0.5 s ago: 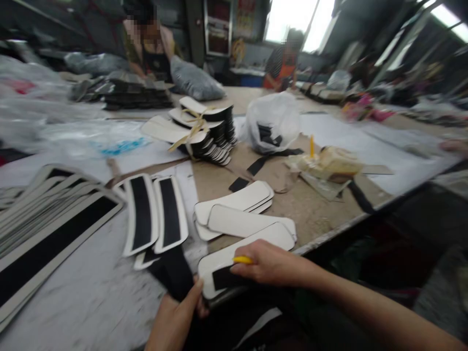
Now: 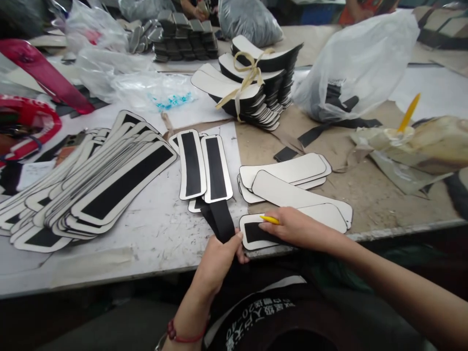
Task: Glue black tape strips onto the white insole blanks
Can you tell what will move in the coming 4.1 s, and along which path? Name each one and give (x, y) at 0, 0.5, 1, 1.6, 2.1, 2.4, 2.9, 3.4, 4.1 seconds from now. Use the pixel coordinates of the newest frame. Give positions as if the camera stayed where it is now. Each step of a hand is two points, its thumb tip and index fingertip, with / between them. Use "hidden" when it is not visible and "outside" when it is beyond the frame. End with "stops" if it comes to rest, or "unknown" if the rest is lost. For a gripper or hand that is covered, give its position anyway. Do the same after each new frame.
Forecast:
yellow-handled glue brush: (272, 220) (269, 221) (333, 215) (326, 214) (333, 215) (354, 214) (372, 219) (369, 227) (383, 231)
bunch of black tape strips: (219, 220) (225, 217) (228, 216) (229, 216) (234, 215) (235, 215) (225, 223) (217, 232) (210, 236)
white insole blank: (292, 224) (293, 224) (288, 228) (289, 227) (290, 227) (293, 226) (295, 232) (291, 235) (293, 242)
black tape strip: (267, 231) (266, 231) (287, 228) (287, 227) (289, 226) (293, 226) (295, 232) (291, 235) (293, 241)
left hand: (244, 233)/(242, 251) (250, 229)/(243, 244) (252, 229)/(243, 250) (253, 229)/(244, 254) (255, 227)/(246, 253) (256, 228)/(246, 252) (252, 233)/(242, 253) (247, 238)/(237, 236) (244, 244)/(229, 226)
right hand: (262, 225)/(269, 233) (258, 224)/(262, 230) (319, 217)/(324, 221) (314, 214)/(321, 216) (321, 216)/(332, 214) (338, 212)/(344, 212) (346, 217)/(356, 230) (345, 220)/(355, 233) (355, 224)/(358, 237)

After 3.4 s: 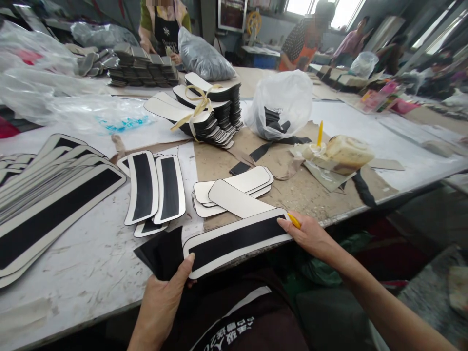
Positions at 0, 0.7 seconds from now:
bunch of black tape strips: (162, 253) (153, 259)
left hand: (194, 253)/(189, 255) (189, 260)/(179, 245)

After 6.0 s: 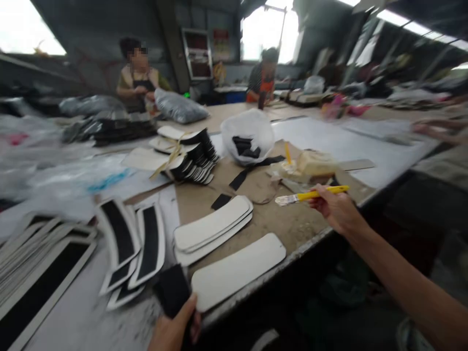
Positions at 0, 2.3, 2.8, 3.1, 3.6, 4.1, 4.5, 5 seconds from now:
yellow-handled glue brush: (311, 195) hidden hidden (300, 233) (219, 275) (213, 275) (212, 276) (273, 244)
bunch of black tape strips: hidden hidden hidden hidden (146, 319) (168, 292) (172, 288) (172, 292)
black tape strip: hidden hidden hidden (275, 242) (218, 296) (218, 289) (217, 290) (234, 278)

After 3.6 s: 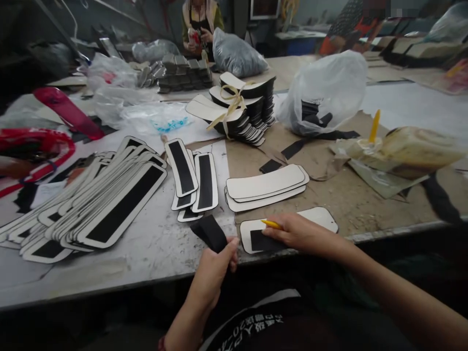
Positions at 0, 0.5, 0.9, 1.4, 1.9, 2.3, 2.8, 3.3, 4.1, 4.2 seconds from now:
yellow-handled glue brush: (273, 225) (260, 224) (258, 224) (331, 220) (319, 213) (318, 212) (332, 207) (337, 209) (357, 236) (357, 240)
bunch of black tape strips: (211, 233) (225, 222) (228, 220) (228, 223) (230, 222) (231, 222) (234, 221) (233, 222) (210, 242) (207, 243)
white insole blank: (291, 228) (291, 228) (291, 228) (281, 231) (277, 233) (275, 234) (278, 234) (283, 231) (286, 241) (285, 243)
black tape strip: (271, 241) (264, 236) (264, 236) (282, 234) (280, 230) (278, 231) (284, 229) (288, 229) (285, 242) (285, 245)
left hand: (239, 237)/(239, 242) (246, 236)/(240, 247) (249, 235)/(242, 249) (249, 235)/(240, 258) (251, 235)/(243, 259) (251, 234)/(243, 258) (253, 233)/(247, 257) (252, 234)/(245, 260) (234, 246)/(230, 246) (233, 247)/(227, 245)
right hand: (264, 231)/(272, 240) (256, 229)/(260, 232) (253, 229)/(258, 230) (316, 222)/(321, 228) (308, 213)/(316, 215) (307, 213)/(315, 215) (320, 207)/(332, 212) (319, 211)/(325, 219) (333, 228)/(336, 235) (334, 231)/(339, 239)

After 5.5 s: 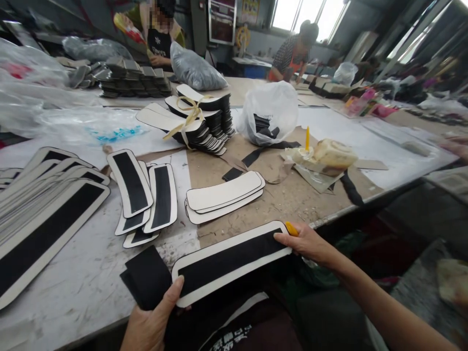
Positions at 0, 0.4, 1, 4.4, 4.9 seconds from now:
yellow-handled glue brush: (292, 231) (295, 232) (296, 240) (338, 148) (318, 139)
bunch of black tape strips: (147, 277) (148, 278) (168, 276) hidden hidden
left hand: (187, 274)/(178, 268) (187, 274)/(173, 260) (191, 276)/(186, 269) unknown
right hand: (275, 236)/(282, 243) (278, 234)/(286, 243) (282, 230)/(280, 237) (330, 148)/(326, 151) (310, 141)/(307, 142)

